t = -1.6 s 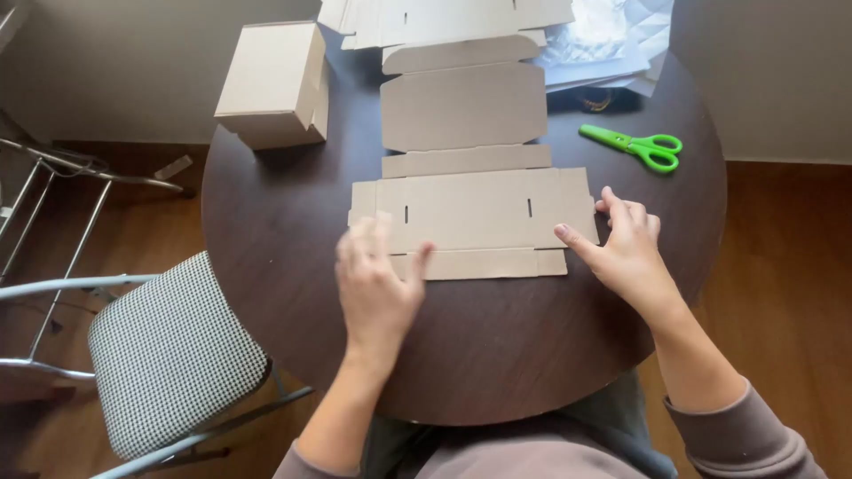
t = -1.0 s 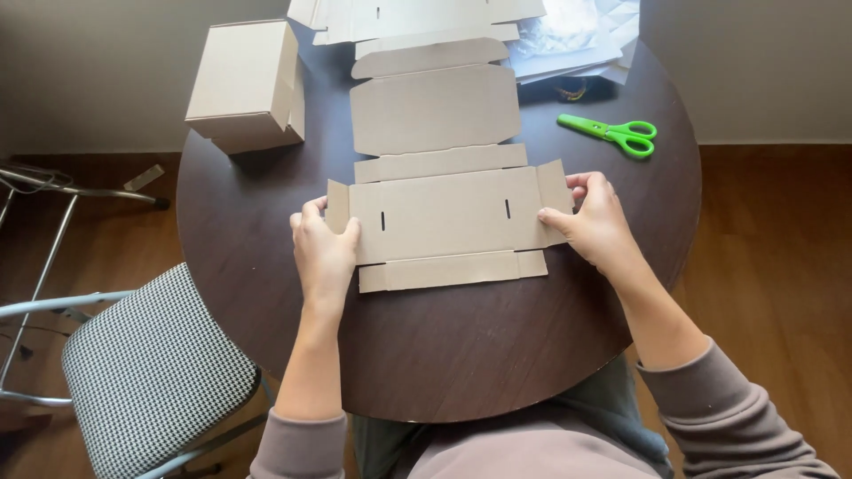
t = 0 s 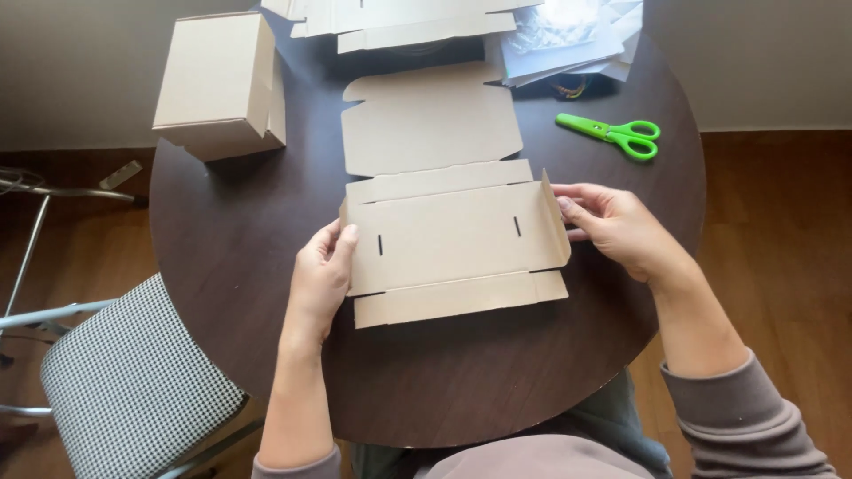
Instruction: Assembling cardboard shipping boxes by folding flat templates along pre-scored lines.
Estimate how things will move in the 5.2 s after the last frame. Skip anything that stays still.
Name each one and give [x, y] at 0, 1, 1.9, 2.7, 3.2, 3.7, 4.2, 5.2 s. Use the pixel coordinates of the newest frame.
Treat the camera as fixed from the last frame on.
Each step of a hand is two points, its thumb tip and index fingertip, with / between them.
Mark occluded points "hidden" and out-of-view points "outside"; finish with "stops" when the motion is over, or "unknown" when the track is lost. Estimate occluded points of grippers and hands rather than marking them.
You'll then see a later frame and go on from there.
brown cardboard mailer box template: [443, 202] [435, 206] [326, 179] [428, 212] [432, 209] [437, 145] [435, 148] [424, 150]
left hand: [354, 224]/[348, 215] [367, 252]/[339, 243] [293, 278]/[287, 260] [325, 281]/[313, 288] [353, 267]/[338, 243] [333, 253]/[307, 222] [358, 203]/[347, 193] [352, 189]/[367, 168]
right hand: [555, 201]/[545, 188] [527, 224]/[546, 206] [438, 246]/[443, 150] [533, 226]/[576, 189] [532, 226]/[552, 200] [584, 177]/[589, 137] [526, 169]/[544, 145] [512, 162]/[512, 138]

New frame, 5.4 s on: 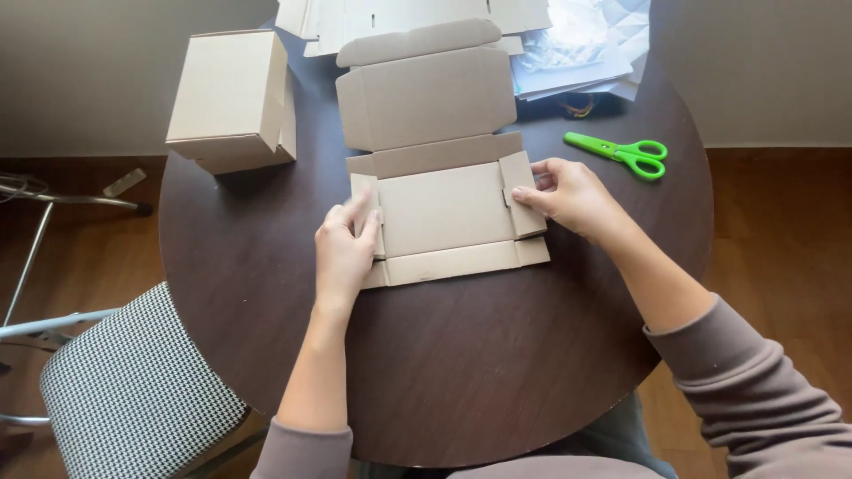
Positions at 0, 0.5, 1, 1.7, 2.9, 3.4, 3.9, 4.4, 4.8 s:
brown cardboard mailer box template: [438, 170] [441, 173] [440, 169] [448, 181] [453, 189] [452, 190] [458, 189] [460, 192] [462, 194]
left hand: [373, 217]/[367, 192] [376, 216]/[369, 207] [392, 205]/[392, 211] [365, 150]/[326, 178] [375, 193]/[375, 195] [422, 203]/[402, 183] [413, 327]/[354, 314] [453, 313]/[433, 295] [461, 329]/[405, 281]
right hand: [517, 198]/[532, 174] [503, 195]/[514, 178] [498, 191]/[503, 173] [530, 139]/[553, 133] [497, 165]/[510, 155] [497, 180]/[496, 171] [564, 307]/[596, 273] [531, 301]/[547, 276] [541, 311]/[563, 262]

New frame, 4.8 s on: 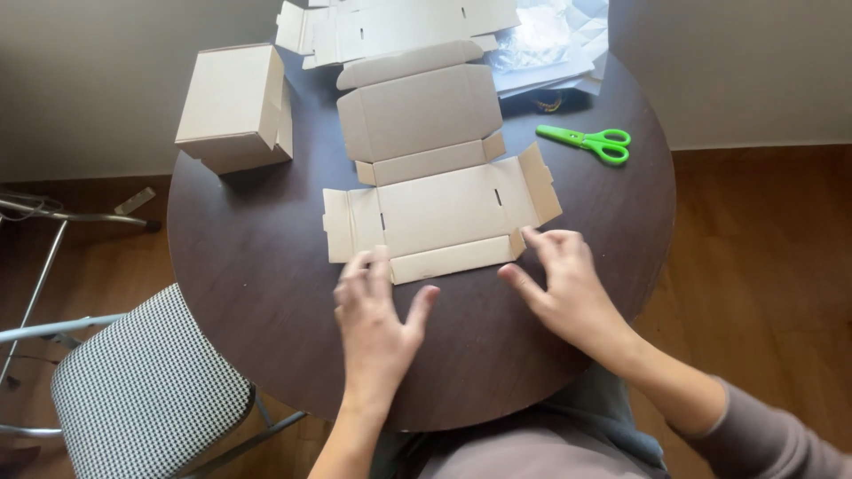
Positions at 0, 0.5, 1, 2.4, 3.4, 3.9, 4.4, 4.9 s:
brown cardboard mailer box template: [433, 173] [428, 173] [428, 173] [417, 155] [410, 146] [415, 151] [421, 145] [432, 146]
left hand: [433, 291]/[381, 249] [324, 204]/[288, 173] [394, 300]/[349, 268] [384, 242]/[379, 238] [383, 235]/[375, 240] [388, 231]/[369, 197] [358, 219]/[302, 200] [346, 176]/[341, 162]
right hand: [506, 273]/[525, 230] [542, 158]/[536, 136] [530, 278]/[540, 232] [489, 226]/[500, 218] [457, 135]/[472, 106] [476, 159]/[481, 123] [474, 164]/[485, 149] [475, 179]/[490, 162]

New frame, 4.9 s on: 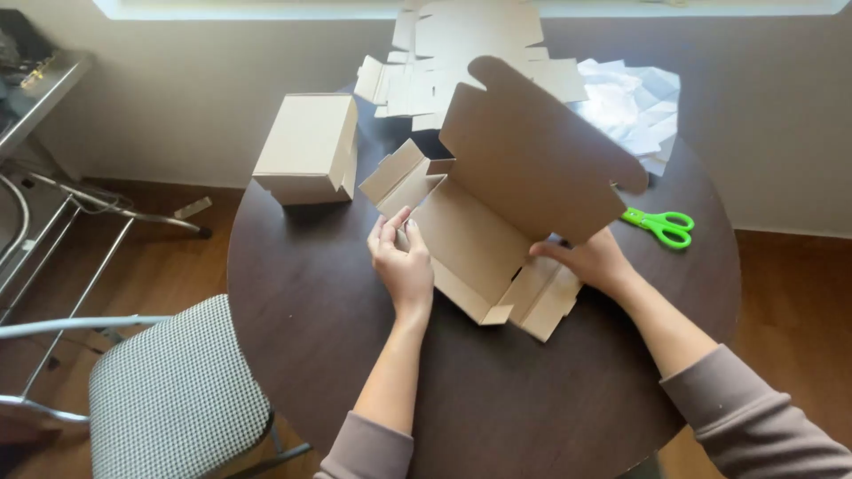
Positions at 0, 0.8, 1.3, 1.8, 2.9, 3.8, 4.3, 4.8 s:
brown cardboard mailer box template: [495, 206] [527, 244] [533, 258] [533, 257] [544, 241] [549, 227] [537, 230] [537, 222]
left hand: [411, 226]/[408, 212] [432, 179]/[427, 166] [454, 191]/[422, 163] [457, 192]/[459, 184] [476, 233]/[489, 211] [483, 257]/[488, 213] [491, 315]/[482, 233] [497, 308]/[482, 242]
right hand: [534, 243]/[550, 228] [555, 324]/[551, 273] [571, 272]/[554, 250] [602, 254]/[566, 247] [584, 335]/[665, 226] [569, 318]/[598, 249] [580, 309]/[584, 247] [578, 290]/[583, 245]

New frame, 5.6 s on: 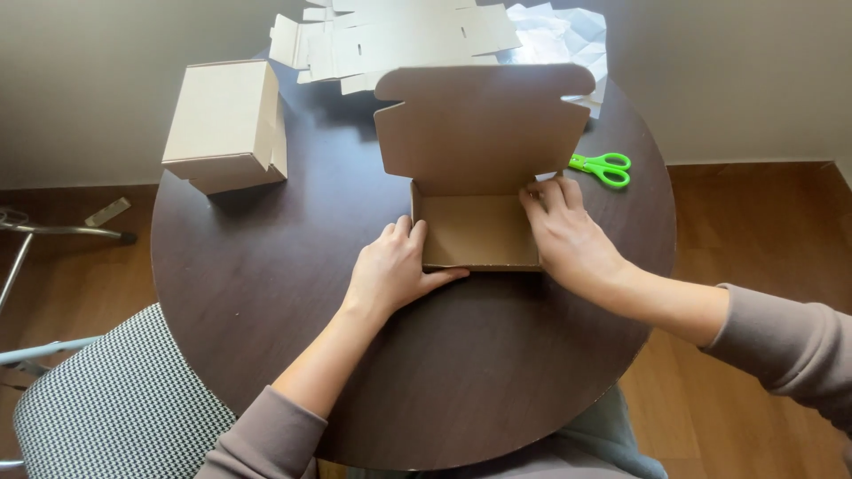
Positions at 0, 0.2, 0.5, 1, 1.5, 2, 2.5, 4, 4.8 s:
brown cardboard mailer box template: [477, 181] [479, 181] [484, 178] [478, 181] [478, 179] [456, 163] [431, 168] [415, 176] [413, 184]
left hand: [461, 280]/[418, 243] [460, 281]/[418, 244] [465, 280]/[422, 245] [465, 279]/[422, 244] [420, 236]/[386, 203] [393, 219]/[382, 201] [375, 236]/[372, 210] [334, 207]/[353, 196] [371, 232]/[355, 213]
right hand: [547, 225]/[528, 196] [547, 231]/[536, 175] [538, 245]/[560, 187] [531, 230]/[530, 213] [531, 224]/[546, 203] [520, 205]/[528, 186] [492, 205]/[502, 191] [506, 165]/[484, 158] [497, 200]/[484, 201]

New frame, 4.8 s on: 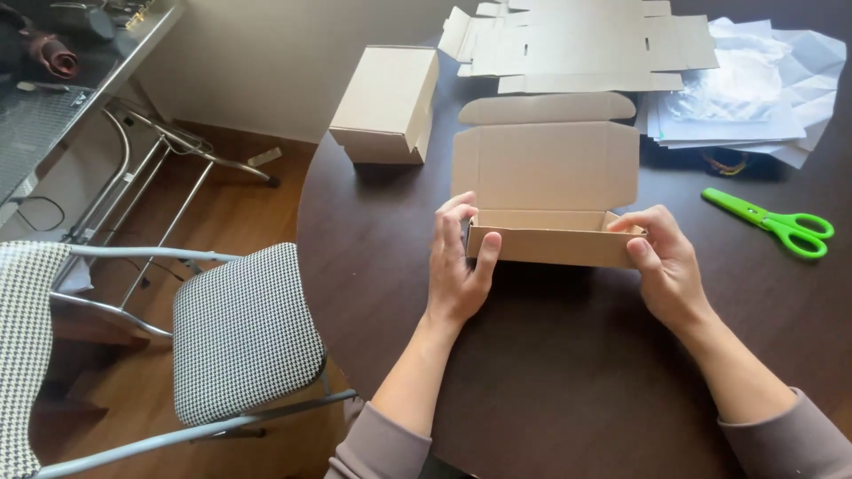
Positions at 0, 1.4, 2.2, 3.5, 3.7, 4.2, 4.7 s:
brown cardboard mailer box template: [546, 200] [550, 211] [561, 203] [566, 221] [565, 215] [570, 216] [580, 287]
left hand: [493, 237]/[480, 214] [494, 257]/[497, 273] [450, 224]/[437, 198] [503, 220]/[484, 218] [495, 203]/[490, 211] [500, 214]/[499, 190] [499, 262]/[506, 241]
right hand: [634, 237]/[616, 234] [660, 246]/[633, 265] [671, 250]/[643, 266] [639, 221]/[681, 217] [629, 218]/[661, 202] [651, 206]/[619, 196] [640, 280]/[631, 246]

